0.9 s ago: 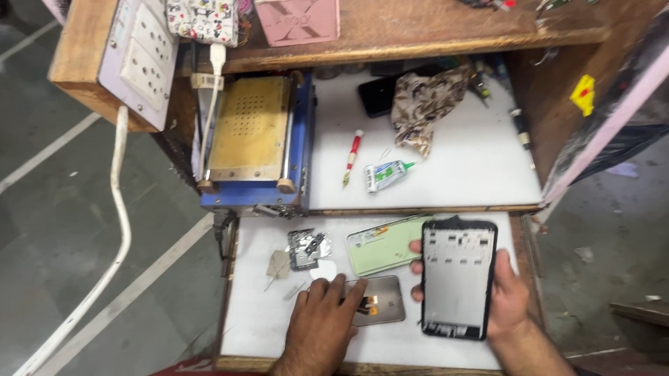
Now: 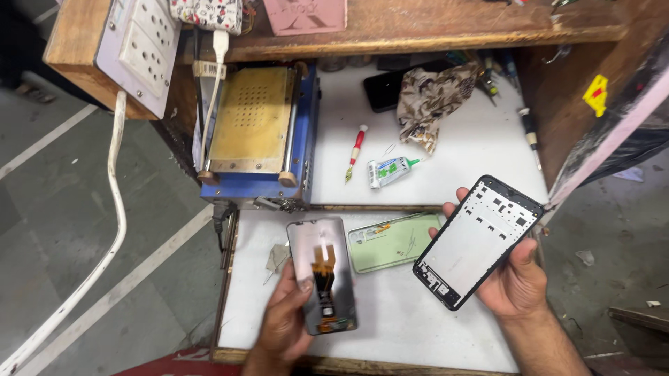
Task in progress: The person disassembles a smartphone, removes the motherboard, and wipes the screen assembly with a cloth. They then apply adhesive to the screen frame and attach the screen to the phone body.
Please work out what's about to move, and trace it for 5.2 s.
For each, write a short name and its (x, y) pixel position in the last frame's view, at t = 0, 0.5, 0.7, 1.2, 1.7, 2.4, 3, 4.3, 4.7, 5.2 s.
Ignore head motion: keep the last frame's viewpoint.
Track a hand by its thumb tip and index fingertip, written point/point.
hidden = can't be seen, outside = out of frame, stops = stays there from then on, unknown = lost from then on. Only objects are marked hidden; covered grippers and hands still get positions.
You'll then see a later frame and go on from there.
black phone body frame with silver inner plate: (478, 242) (460, 253) (463, 255) (465, 256) (465, 254) (455, 257) (445, 260) (431, 264) (426, 264) (426, 270)
black phone screen with orange flex cable: (322, 275) (364, 258) (358, 280) (371, 291) (383, 295) (395, 283) (397, 271) (408, 253) stops
left hand: (310, 281)/(319, 252) (356, 298)/(351, 241) (364, 325)/(341, 255) (383, 340)/(355, 265) (388, 344)/(365, 266) (393, 332)/(371, 245) (405, 314)/(365, 234) (418, 289)/(372, 218) (416, 289)/(371, 219) (422, 288)/(382, 213)
right hand: (532, 243)/(480, 189) (505, 260)/(492, 189) (505, 263)/(493, 194) (504, 271)/(496, 202) (499, 273)/(492, 202) (489, 275)/(477, 206) (474, 276)/(467, 208) (441, 285)/(437, 219) (438, 279)/(433, 215) (432, 268)/(435, 211)

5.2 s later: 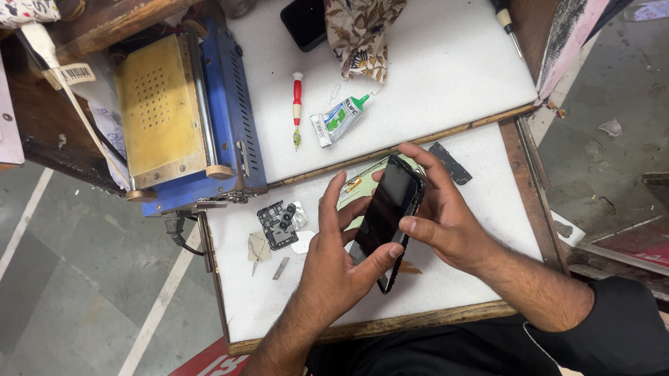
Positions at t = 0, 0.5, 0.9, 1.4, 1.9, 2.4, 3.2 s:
black phone body frame with silver inner plate: (405, 222) (423, 220) (423, 211) (425, 216) (414, 215) (405, 217) (416, 223)
black phone screen with orange flex cable: (385, 212) (404, 205) (405, 195) (405, 200) (394, 206) (363, 203) (382, 229)
left hand: (401, 246)/(342, 173) (343, 256)/(335, 218) (364, 246)/(355, 207) (375, 246)/(359, 221) (384, 257)/(367, 216) (364, 271)/(333, 198) (380, 295)/(336, 216)
right hand: (406, 221)/(405, 149) (445, 173)/(425, 137) (452, 161)/(426, 138) (448, 160)/(418, 143) (431, 186)/(424, 140) (422, 237)/(446, 136) (413, 274)/(440, 155)

